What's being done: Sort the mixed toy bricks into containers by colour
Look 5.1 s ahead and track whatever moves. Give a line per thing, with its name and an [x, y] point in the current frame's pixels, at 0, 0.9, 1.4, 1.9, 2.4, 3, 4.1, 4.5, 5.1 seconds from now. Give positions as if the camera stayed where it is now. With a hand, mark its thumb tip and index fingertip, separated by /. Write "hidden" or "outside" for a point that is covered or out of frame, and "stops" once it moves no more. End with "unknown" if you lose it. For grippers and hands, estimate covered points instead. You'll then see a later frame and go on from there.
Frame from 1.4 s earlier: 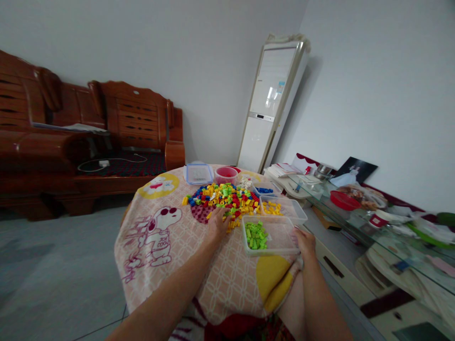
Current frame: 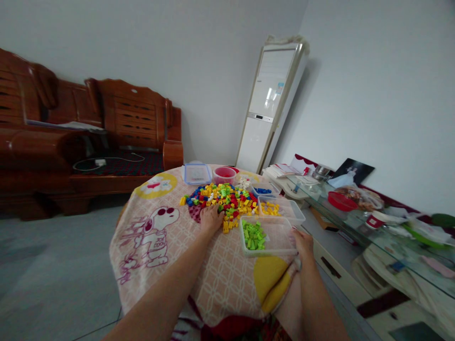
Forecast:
small green toy brick: [221, 208] [249, 226] hidden hidden hidden hidden hidden hidden hidden
small green toy brick: hidden hidden hidden hidden hidden hidden [213, 218] [212, 218] [245, 227]
left hand: [221, 212]/[219, 205] [247, 225]/[252, 224] [246, 227]/[252, 220] [224, 213]/[226, 206] [221, 214]/[221, 208] [229, 217]/[232, 211] [213, 217]/[216, 216] [212, 219]/[217, 214] [242, 228]/[249, 226]

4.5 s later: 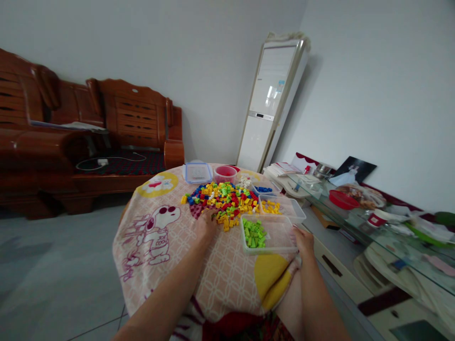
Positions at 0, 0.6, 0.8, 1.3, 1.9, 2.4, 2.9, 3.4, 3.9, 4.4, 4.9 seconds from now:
small green toy brick: [213, 217] [246, 226] hidden hidden hidden hidden hidden hidden hidden hidden hidden
small green toy brick: hidden hidden hidden hidden hidden hidden [221, 215] [247, 226] hidden hidden hidden
left hand: [214, 217]/[218, 212] [243, 227]/[250, 224] [246, 230]/[254, 226] [249, 229]/[252, 232] [228, 215]/[232, 212] [219, 215]/[225, 213] [223, 215]/[226, 213] [247, 228]/[252, 228] [222, 214]/[226, 210] [226, 217]/[228, 213] [225, 217]/[229, 214]

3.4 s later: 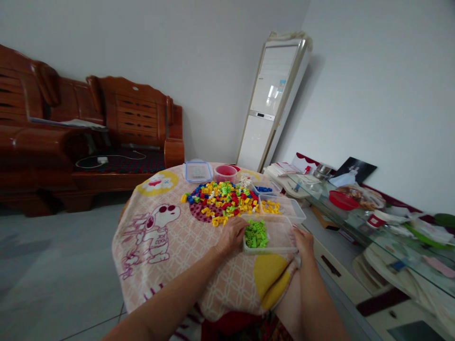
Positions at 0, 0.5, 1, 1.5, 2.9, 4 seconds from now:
left hand: [246, 228]/[252, 228] [222, 213]/[226, 209] [226, 216]/[227, 212] [225, 216]/[229, 213] [230, 216]/[232, 213] [229, 217]/[232, 217]

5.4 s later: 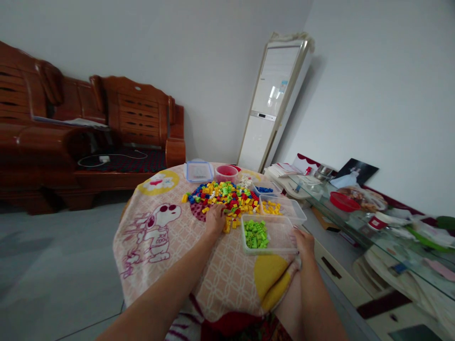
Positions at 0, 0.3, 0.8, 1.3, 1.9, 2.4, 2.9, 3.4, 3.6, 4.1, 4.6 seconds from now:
small green toy brick: hidden hidden hidden hidden [236, 219] [247, 223] hidden hidden hidden hidden hidden
left hand: [221, 212]/[226, 207] [225, 213]/[229, 209] [224, 212]/[226, 213] [225, 213]/[229, 210] [237, 217]/[241, 216] [245, 222]/[250, 222] [229, 213]/[231, 210] [228, 214]/[233, 213] [232, 213]/[237, 210] [240, 217]/[244, 211] [238, 216]/[238, 210]

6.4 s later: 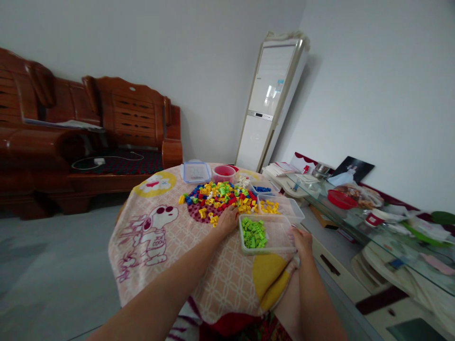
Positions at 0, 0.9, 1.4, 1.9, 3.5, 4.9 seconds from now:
left hand: [238, 214]/[240, 214] [250, 229]/[255, 226] [234, 224]/[240, 214] [236, 220]/[239, 219] [243, 213]/[245, 219] [227, 210]/[233, 206]
right hand: [291, 228]/[288, 232] [291, 227]/[288, 231] [290, 228]/[288, 228] [291, 228]/[289, 229] [290, 210]/[288, 209] unknown

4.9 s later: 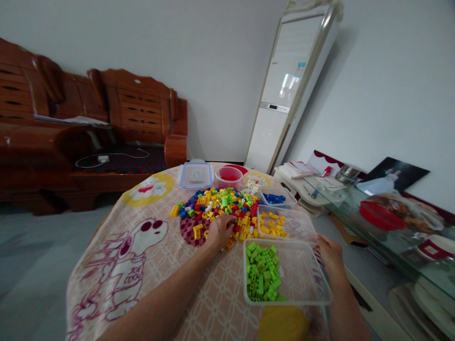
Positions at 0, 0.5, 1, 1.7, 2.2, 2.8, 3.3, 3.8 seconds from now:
left hand: [231, 225]/[238, 221] [240, 224]/[247, 219] [251, 220]/[252, 215] [255, 214]/[254, 213] [248, 219]/[254, 214] [252, 226]/[256, 223] [254, 220]/[258, 216] [253, 223]/[258, 219]

